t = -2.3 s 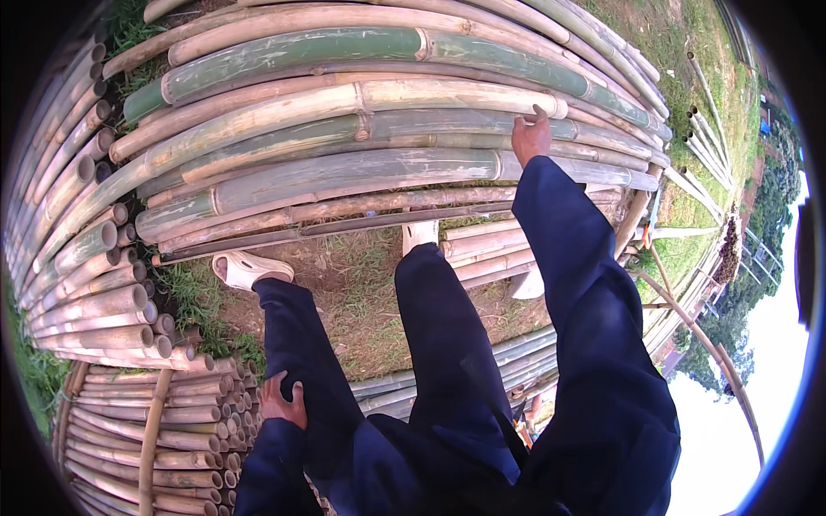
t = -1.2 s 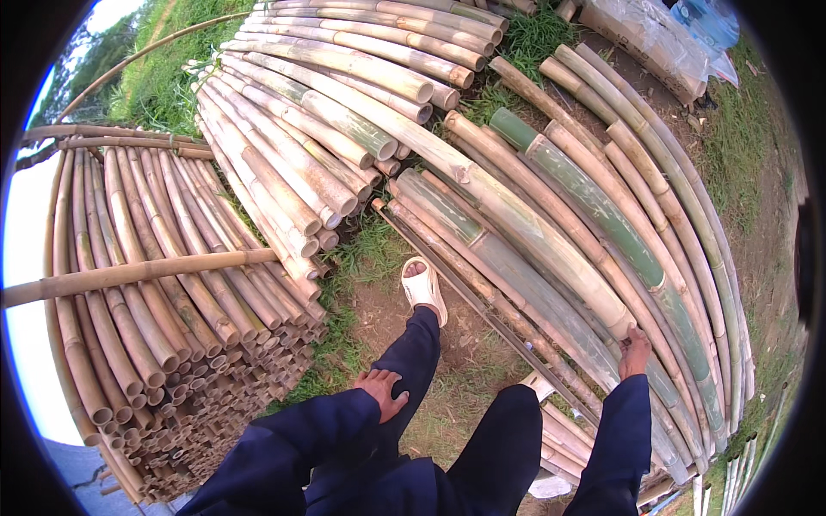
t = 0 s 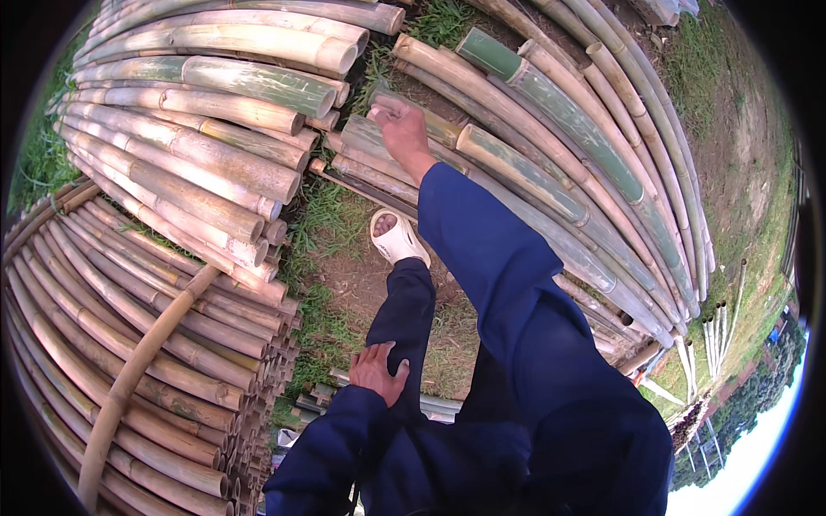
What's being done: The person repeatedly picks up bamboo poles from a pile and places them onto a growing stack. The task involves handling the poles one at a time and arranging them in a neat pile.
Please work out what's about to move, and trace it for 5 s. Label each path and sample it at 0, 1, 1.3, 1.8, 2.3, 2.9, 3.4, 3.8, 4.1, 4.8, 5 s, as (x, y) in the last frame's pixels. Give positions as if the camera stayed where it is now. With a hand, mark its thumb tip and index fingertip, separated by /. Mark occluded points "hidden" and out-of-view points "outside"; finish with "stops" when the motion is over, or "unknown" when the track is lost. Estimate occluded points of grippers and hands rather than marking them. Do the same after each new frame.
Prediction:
green and tan bamboo pole: (561, 203) (547, 202) (527, 216) (376, 163) (535, 210) (458, 175) (379, 191) (320, 159) (228, 143) (194, 113) (203, 106)
left hand: (406, 366)/(393, 345) (426, 374)/(409, 356) (429, 370)/(413, 351) (417, 366)/(401, 348) (418, 368)/(408, 351) (447, 373)/(432, 359) (455, 367)/(433, 355) (441, 365)/(418, 348) (435, 364)/(415, 346) (408, 355)/(392, 336) (412, 356)/(394, 337)
right hand: (374, 111)/(378, 104) (569, 233)/(578, 207) (538, 242)/(545, 212) (222, 182)/(225, 122) (590, 266)/(594, 258) (658, 274)/(652, 277) (629, 309)/(627, 314) (578, 277)/(574, 279) (465, 237)/(459, 238) (286, 134)/(289, 141) (293, 119)/(296, 130)

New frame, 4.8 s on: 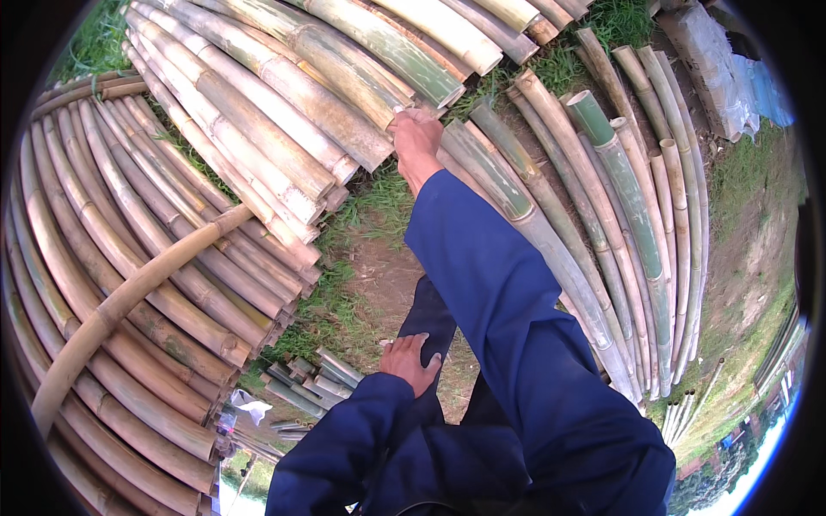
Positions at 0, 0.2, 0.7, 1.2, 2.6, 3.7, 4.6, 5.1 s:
green and tan bamboo pole: (307, 46) (325, 44) (348, 30) stops
thick grey-green bamboo pole: (558, 258) (558, 258) (555, 266) (551, 273) (480, 218) (420, 184) (326, 85) (301, 58)
left hand: (434, 356)/(424, 334) (439, 358)/(425, 335) (435, 366)/(427, 345) (447, 377)/(440, 359) (427, 369)/(417, 348) (451, 374)/(434, 356) (442, 365)/(428, 346) (432, 360)/(421, 341)
right hand: (397, 110)/(395, 117) (413, 100)/(409, 110) (549, 271)/(582, 262) (572, 321)/(598, 299) (382, 193)/(426, 141) (583, 367)/(578, 366) (436, 177)/(428, 185) (386, 126)/(382, 138)

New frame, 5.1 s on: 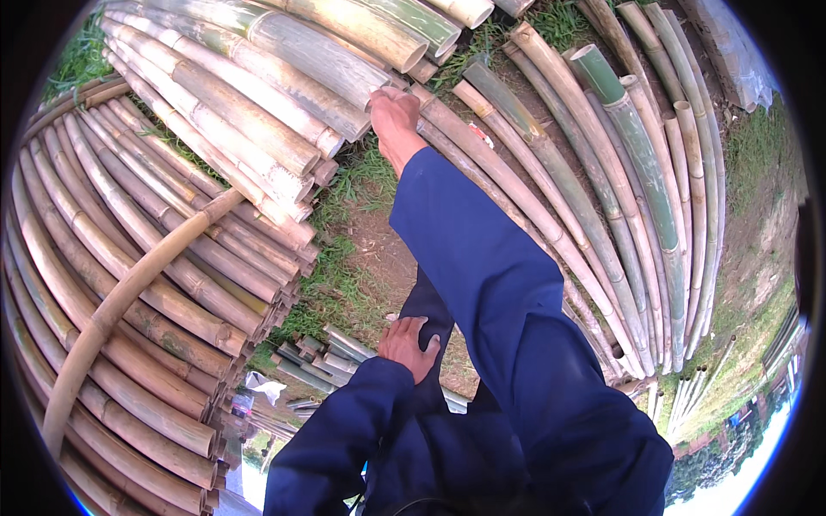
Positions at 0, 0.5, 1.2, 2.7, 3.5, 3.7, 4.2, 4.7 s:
thick grey-green bamboo pole: (271, 32) (247, 20) stops
pinkish bamboo pole: (536, 213) (536, 213) (534, 227) (536, 135) (486, 149) (478, 132) (537, 144) (439, 13)
left hand: (435, 339)/(423, 319) (441, 350)/(432, 329) (448, 364)/(438, 343) (438, 348)/(426, 326) (454, 361)/(444, 340) (460, 360)/(446, 338) (463, 353)/(443, 331) (452, 344)/(433, 321)
right hand: (369, 92)/(366, 104) (550, 249)/(553, 247) (557, 259)/(570, 243) (505, 216)/(539, 184) (593, 313)/(591, 314) (600, 315)/(594, 314) (643, 343)/(641, 342) (607, 208)/(603, 213)

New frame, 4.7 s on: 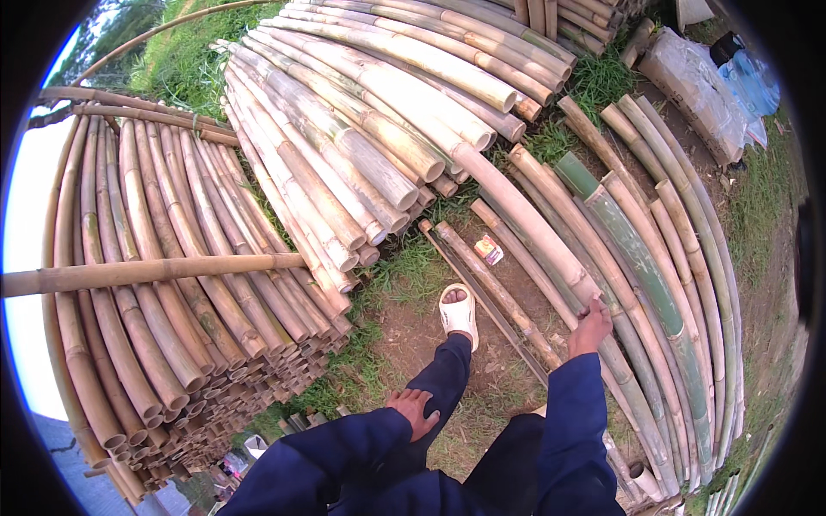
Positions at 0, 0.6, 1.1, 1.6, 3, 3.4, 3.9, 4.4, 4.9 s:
pinkish bamboo pole: (445, 139) (396, 102) (395, 95) stops
mottled brown bamboo pole: (516, 313) (516, 313) (516, 313) (523, 346) (489, 294) (498, 318) (470, 290) (439, 212) (353, 124)
left hand: (438, 414)/(427, 393) (422, 396)/(416, 378) (419, 410)/(416, 390) (428, 428)/(425, 406) (420, 420)/(420, 402) (428, 428)/(430, 410) (446, 430)/(434, 408) (443, 417)/(430, 396) (433, 403)/(424, 384)
right hand: (595, 295)/(592, 301) (468, 147)/(470, 153) (560, 345)/(567, 342) (568, 395)/(572, 383) (585, 415)/(595, 415) (600, 439)/(605, 439) (616, 463)/(615, 464) (592, 395)/(590, 399) (434, 191)/(434, 192)

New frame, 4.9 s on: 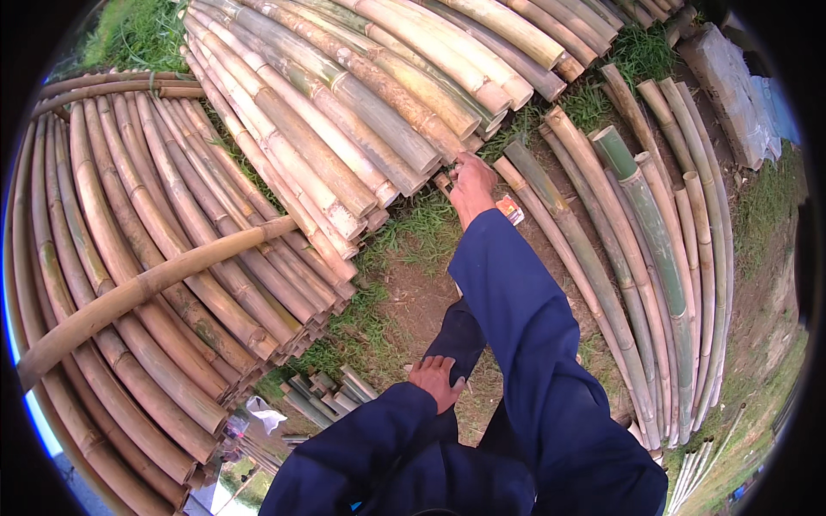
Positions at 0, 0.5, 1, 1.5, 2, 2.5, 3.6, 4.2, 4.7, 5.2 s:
mottled brown bamboo pole: (361, 67) (381, 69) stops
olive-grey bamboo pole: (596, 264) (596, 264) (615, 312) (573, 330) (537, 289) (602, 329) (435, 268) (379, 179) (326, 110) (332, 110)
left hand: (462, 381)/(450, 360) (453, 382)/(446, 361) (465, 403)/(460, 383) (473, 399)/(458, 378) (463, 393)/(452, 374) (455, 390)/(451, 371) (474, 390)/(457, 373) (469, 383)/(454, 365) (459, 376)/(444, 358) (453, 377)/(444, 361)
right hand: (460, 150)/(460, 151) (490, 201)/(489, 194) (606, 327)/(623, 310) (595, 376)/(610, 357) (463, 243)/(478, 218) (587, 355)/(598, 346) (597, 410)/(600, 419) (513, 327)/(510, 326) (391, 199)/(394, 201) (535, 274)/(548, 263)

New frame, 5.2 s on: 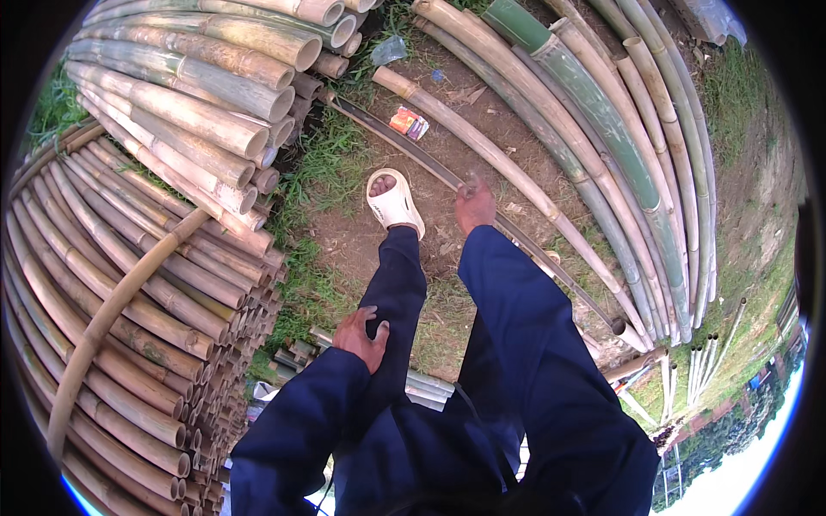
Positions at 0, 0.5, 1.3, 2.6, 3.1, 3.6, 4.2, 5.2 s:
slender tan bamboo pole: (536, 196) (526, 192) (343, 154) (441, 203) (405, 227) (350, 168) (166, 107) (158, 89)
left hand: (385, 326)/(373, 310) (399, 336)/(386, 320) (392, 326)/(377, 311) (418, 342)/(409, 328) (422, 335)/(405, 324) (414, 325)/(396, 311) (409, 323)/(393, 307) (378, 308)/(367, 293)
right hand: (459, 186)/(473, 170) (541, 218)/(547, 205) (287, 155)/(293, 112) (604, 290)/(601, 290) (603, 337)/(598, 343) (583, 308)/(579, 317) (364, 175)/(360, 186) (362, 144)/(362, 146)

